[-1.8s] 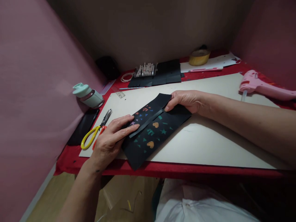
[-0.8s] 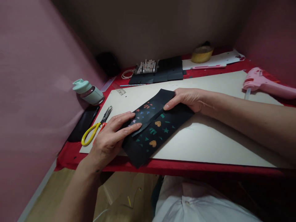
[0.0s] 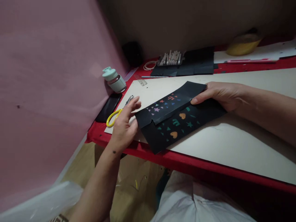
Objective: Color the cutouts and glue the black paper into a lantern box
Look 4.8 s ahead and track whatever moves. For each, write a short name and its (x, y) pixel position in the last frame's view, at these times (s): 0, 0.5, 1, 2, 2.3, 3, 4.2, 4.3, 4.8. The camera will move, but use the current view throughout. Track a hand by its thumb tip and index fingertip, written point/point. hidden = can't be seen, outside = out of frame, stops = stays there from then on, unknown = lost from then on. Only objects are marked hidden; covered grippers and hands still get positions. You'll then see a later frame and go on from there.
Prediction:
black paper lantern with colored cutouts: (177, 115) (176, 113) (176, 113) (175, 110) (176, 109) (176, 108) (176, 105) stops
left hand: (142, 116)/(142, 102) (152, 128)/(151, 128) (159, 122)/(154, 120) (151, 114)/(152, 114) (151, 112)/(148, 113) (147, 110)/(148, 111) (151, 110)/(151, 103) stops
right hand: (191, 104)/(185, 102) (190, 103)/(186, 103) (189, 105)/(184, 100) (190, 105)/(184, 100) (189, 104)/(183, 98) (189, 105)/(183, 97) (188, 103)/(181, 95) stops

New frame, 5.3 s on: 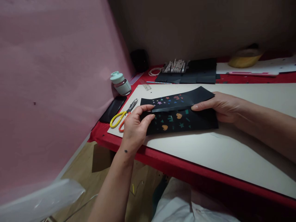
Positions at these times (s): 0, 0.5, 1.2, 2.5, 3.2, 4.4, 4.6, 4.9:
right hand: (189, 110)/(186, 101) (189, 108)/(188, 101) (193, 111)/(191, 100) (191, 107)/(193, 101) (191, 105)/(192, 99) (193, 103)/(190, 96) stops

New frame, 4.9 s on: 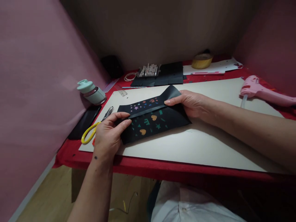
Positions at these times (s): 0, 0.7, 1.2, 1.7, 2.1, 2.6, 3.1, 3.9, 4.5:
left hand: (131, 120)/(127, 116) (132, 120)/(127, 116) (129, 118)/(127, 117) (135, 122)/(130, 112) (135, 121)/(133, 114) (135, 120)/(134, 116) (155, 117)/(152, 102) (157, 116)/(155, 107) (156, 115)/(156, 107)
right hand: (164, 105)/(160, 100) (164, 106)/(158, 101) (163, 108)/(158, 99) (163, 108)/(161, 100) (164, 109)/(162, 100) (160, 107)/(166, 100) (160, 108)/(164, 102) (171, 105)/(162, 106) (175, 109)/(164, 101)

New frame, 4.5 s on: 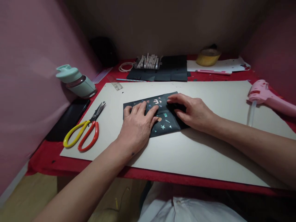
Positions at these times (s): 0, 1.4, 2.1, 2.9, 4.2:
black paper lantern with colored cutouts: (157, 115) (156, 115) (155, 117) (152, 118) (152, 118)
left hand: (157, 116)/(157, 107) (158, 117)/(155, 109) (138, 110)/(144, 100) (132, 115)/(137, 115) (136, 115)/(140, 115)
right hand: (178, 111)/(167, 100) (178, 114)/(170, 110) (163, 122)/(156, 113) (160, 121)/(149, 114) (154, 127)/(151, 115)

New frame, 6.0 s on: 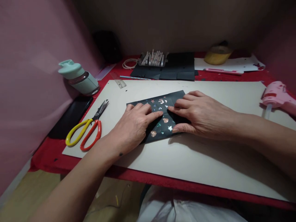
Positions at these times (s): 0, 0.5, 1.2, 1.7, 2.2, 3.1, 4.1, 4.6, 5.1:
black paper lantern with colored cutouts: (162, 117) (163, 116) (162, 117) (164, 114) (161, 115) (160, 116) (165, 116) (167, 118) (170, 118)
left hand: (151, 118)/(162, 115) (151, 118)/(165, 112) (151, 117)/(164, 111) (167, 111)/(168, 100) (159, 114)/(160, 106) (156, 129)/(155, 119) (128, 121)/(121, 108) (132, 126)/(115, 99) (147, 125)/(130, 99)
right hand: (170, 130)/(171, 114) (174, 129)/(177, 113) (185, 117)/(184, 111) (192, 101)/(184, 95) (173, 119)/(167, 112) (171, 129)/(170, 118) (191, 97)/(189, 93) (206, 99)/(203, 77) (206, 98)/(204, 82)

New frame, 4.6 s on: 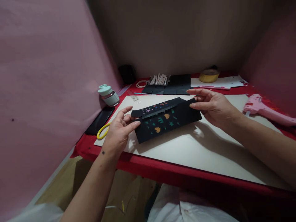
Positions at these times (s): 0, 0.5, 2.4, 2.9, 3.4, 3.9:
pink hot glue gun: (262, 108) (262, 108) hidden (227, 121) (186, 127) (180, 126)
left hand: (142, 122)/(133, 107) (151, 121)/(142, 107) (145, 122)/(136, 110) (154, 119)/(155, 111) (153, 116)/(155, 106) (155, 117)/(158, 110)

